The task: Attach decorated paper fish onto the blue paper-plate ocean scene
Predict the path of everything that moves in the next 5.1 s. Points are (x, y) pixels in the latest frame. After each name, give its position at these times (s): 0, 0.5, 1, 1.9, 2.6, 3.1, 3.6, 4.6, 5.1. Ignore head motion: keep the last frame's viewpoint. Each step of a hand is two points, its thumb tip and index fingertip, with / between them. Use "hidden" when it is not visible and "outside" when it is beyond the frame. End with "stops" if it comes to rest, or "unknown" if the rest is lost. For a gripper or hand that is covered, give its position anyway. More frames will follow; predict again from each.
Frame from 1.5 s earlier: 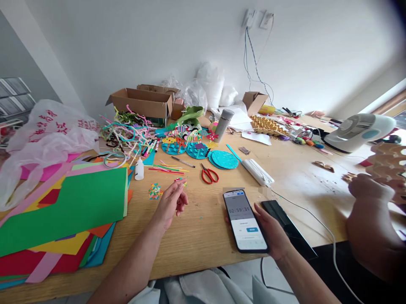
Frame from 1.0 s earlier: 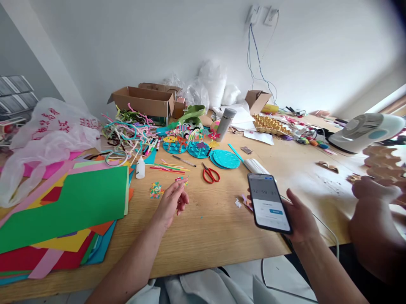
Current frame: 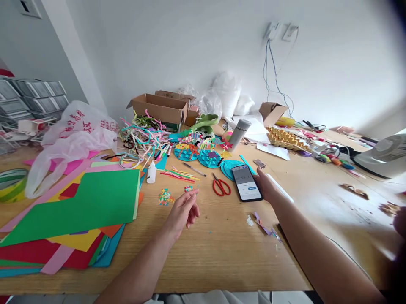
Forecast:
smartphone with lit screen: (246, 183) (246, 186) (246, 186) (246, 186) (246, 186) (246, 186) (242, 184) (251, 183) (266, 202)
left hand: (198, 194)/(199, 190) (198, 193)/(199, 190) (198, 193)/(199, 190) (169, 179)/(164, 164) (149, 171)/(139, 159) (151, 171)/(141, 159) (154, 173)/(146, 161) (165, 178)/(162, 163) (166, 179)/(163, 164)
right hand: (256, 168)/(242, 176) (246, 172)/(247, 177) (270, 176)/(269, 175) (286, 173)/(279, 172) (217, 186)/(219, 184) (221, 187)/(220, 182) (241, 178)/(255, 177) (246, 184)/(259, 174) (264, 202)/(275, 194)

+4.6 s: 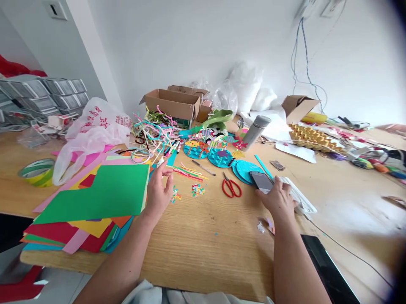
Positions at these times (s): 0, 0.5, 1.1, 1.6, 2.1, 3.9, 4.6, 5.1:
smartphone with lit screen: (265, 186) (282, 208) (276, 204) (277, 206) (280, 209) hidden (282, 235) hidden
black phone with dark screen: (325, 270) (325, 270) (325, 270) (325, 270) (348, 276) (321, 244) hidden hidden
left hand: (171, 175)/(169, 161) (173, 176)/(170, 161) (174, 176)/(170, 161) (174, 177)/(170, 160) (177, 177)/(173, 162) (169, 173)/(166, 160) (143, 165)/(135, 156) (103, 187)/(90, 175)
right hand: (259, 187)/(276, 178) (279, 209)/(294, 201) (272, 207)/(288, 200) (279, 216)/(296, 206) (326, 272)/(353, 262) unknown

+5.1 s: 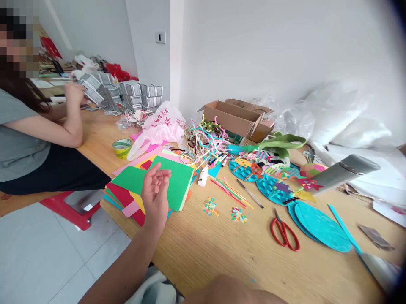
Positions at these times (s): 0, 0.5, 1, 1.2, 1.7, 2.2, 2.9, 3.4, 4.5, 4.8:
thin white tape roll: (188, 157) (188, 157) (187, 154) (186, 153) (184, 150) (200, 145) (201, 157) (207, 165) (230, 242) (230, 242)
bunch of pale pink and blue pipe cleaners: hidden hidden hidden hidden hidden (184, 143) (184, 149) (190, 157) (178, 200) (172, 195)
left hand: (168, 177)/(161, 164) (165, 170)/(159, 157) (165, 168)/(164, 157) (169, 170)/(168, 157) (171, 172)/(171, 157) (177, 174)/(180, 163) (192, 162)/(179, 147) (193, 165)/(197, 164) (178, 185)/(190, 189) (173, 186)/(185, 186)

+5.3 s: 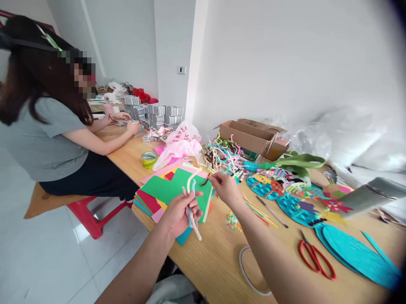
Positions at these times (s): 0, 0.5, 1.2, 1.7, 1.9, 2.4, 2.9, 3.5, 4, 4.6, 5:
bunch of pale pink and blue pipe cleaners: (191, 209) (179, 186) (194, 164) (202, 160) (200, 160) (200, 162) hidden hidden hidden hidden hidden
bunch of thin colored paper strips: (259, 212) (259, 212) (259, 212) (259, 212) (259, 212) (259, 212) (259, 212) (259, 212) (259, 212) (253, 208) (250, 209)
left hand: (198, 192)/(201, 194) (183, 174)/(187, 172) (197, 158)/(201, 159) (209, 174)/(212, 169) (206, 175)/(207, 170) (209, 172)/(208, 167) (209, 172)/(207, 168) (206, 167)/(206, 162) (208, 150)/(210, 152) (249, 205)/(253, 201) (249, 206)/(252, 203)
right hand: (208, 179)/(208, 183) (202, 173)/(200, 174) (198, 173)/(196, 174) (210, 167)/(209, 169) stops

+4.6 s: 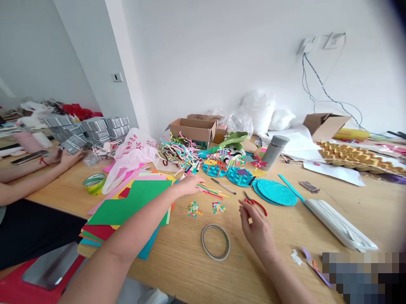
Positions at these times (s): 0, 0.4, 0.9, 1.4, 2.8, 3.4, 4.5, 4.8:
left hand: (203, 190)/(206, 185) (206, 190)/(208, 186) (207, 187)/(209, 186) (208, 181)/(209, 183) (214, 188)/(215, 185) (221, 182)/(219, 183) (203, 183)/(206, 183) (195, 182)/(197, 183)
right hand: (242, 209)/(239, 201) (248, 213)/(244, 204) (250, 212)/(244, 203) (251, 212)/(246, 204) (250, 210)/(245, 204) (249, 210)/(245, 204) (250, 209)/(246, 204) (246, 208)/(242, 202)

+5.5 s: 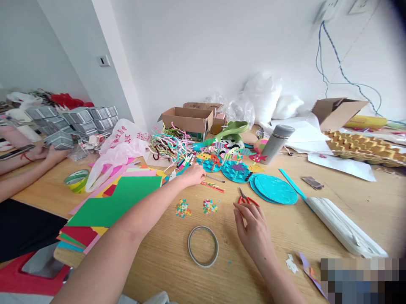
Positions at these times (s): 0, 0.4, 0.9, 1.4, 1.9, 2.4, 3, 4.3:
thin white tape roll: (203, 247) (203, 247) (203, 247) (203, 247) (203, 247) (202, 245) (197, 239) (153, 165)
bunch of thin colored paper strips: (209, 184) (213, 181) (204, 180) (199, 182) (194, 178) (197, 182) (197, 182) hidden
left hand: (203, 178)/(204, 179) (208, 181)/(207, 181) (188, 183)/(195, 178) (164, 187)/(168, 175) (165, 187)/(168, 175) (163, 186)/(166, 174) (144, 180)/(143, 171) (135, 179)/(132, 170)
right hand: (236, 212)/(231, 204) (236, 212)/(232, 205) (229, 214)/(226, 209) (205, 214)/(208, 192) (196, 202)/(199, 178) (202, 229)/(205, 228) (207, 224)/(206, 229) (159, 159)/(163, 167)

